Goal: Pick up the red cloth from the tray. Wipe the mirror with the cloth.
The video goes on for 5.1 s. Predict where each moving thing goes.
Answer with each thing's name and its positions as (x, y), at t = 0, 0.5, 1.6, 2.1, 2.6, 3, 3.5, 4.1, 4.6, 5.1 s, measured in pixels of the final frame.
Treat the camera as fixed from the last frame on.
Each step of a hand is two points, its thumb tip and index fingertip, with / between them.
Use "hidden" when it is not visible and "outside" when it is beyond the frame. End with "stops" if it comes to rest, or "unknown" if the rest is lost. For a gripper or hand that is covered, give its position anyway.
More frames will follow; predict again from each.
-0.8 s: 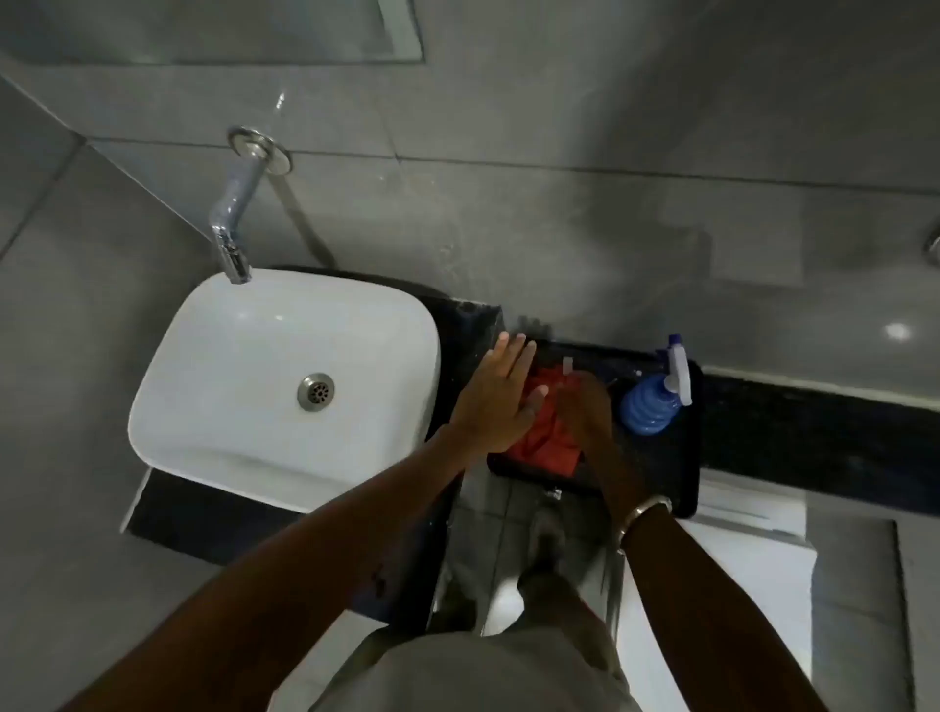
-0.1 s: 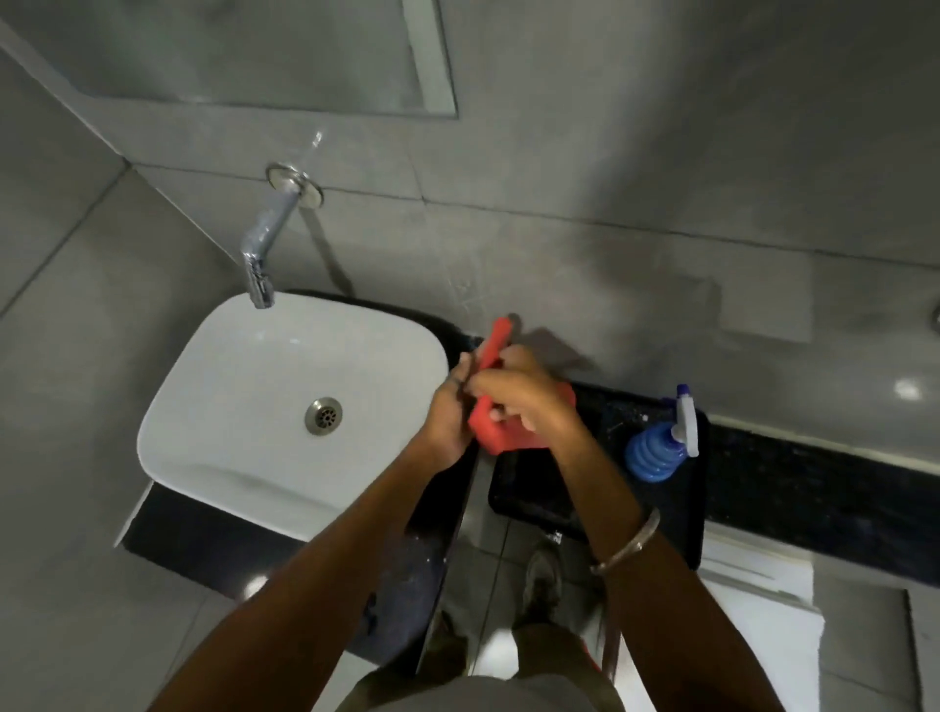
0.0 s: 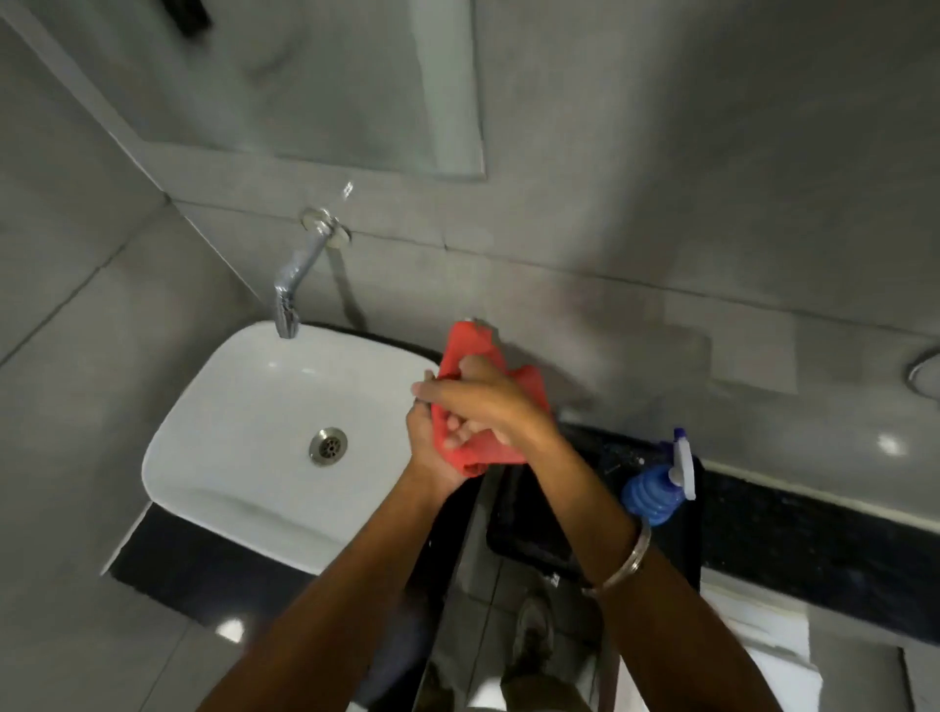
red cloth: (485, 399) (97, 5) hidden hidden hidden outside outside hidden hidden hidden
right hand: (419, 384)/(433, 406) outside unknown

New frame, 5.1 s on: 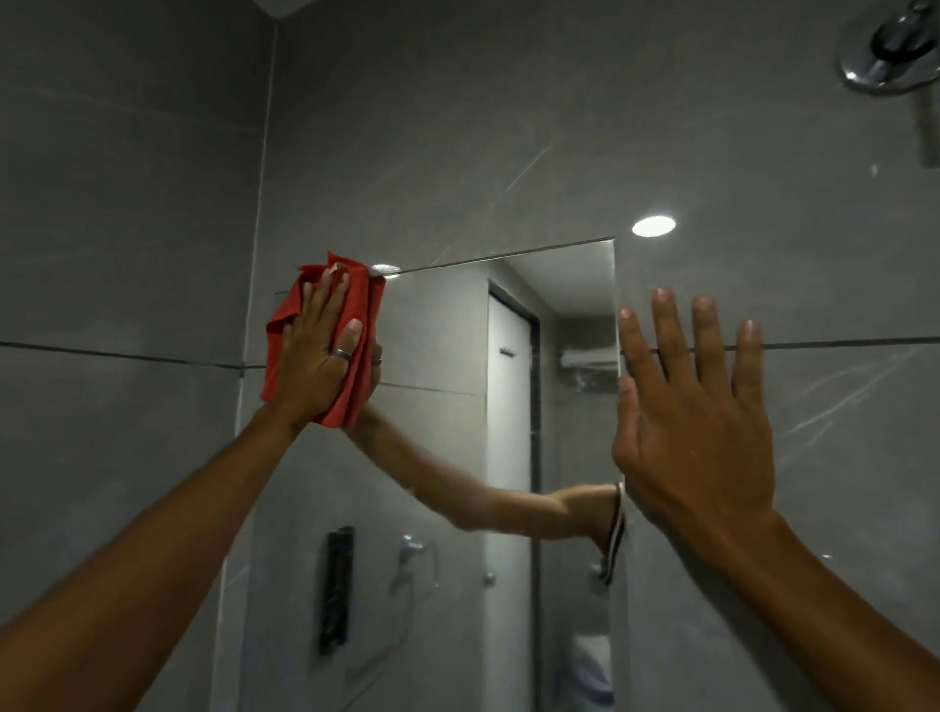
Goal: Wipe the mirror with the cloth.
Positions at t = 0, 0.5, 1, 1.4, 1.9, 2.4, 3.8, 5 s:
red cloth: (323, 341) (291, 365) (303, 452) (265, 530) (393, 640) (270, 667) (471, 476) outside
left hand: (351, 319)/(338, 275) (315, 342)/(294, 306) (337, 426)/(311, 395) (296, 512)/(263, 480) (438, 684)/(446, 610) (288, 658)/(262, 621) (508, 471)/(473, 405) outside
right hand: (628, 383)/(650, 305) (622, 381)/(646, 301) (623, 476)/(650, 395) (639, 554)/(666, 468) (635, 561)/(666, 476) (669, 674)/(687, 586) (740, 603)/(737, 505) outside/(815, 697)

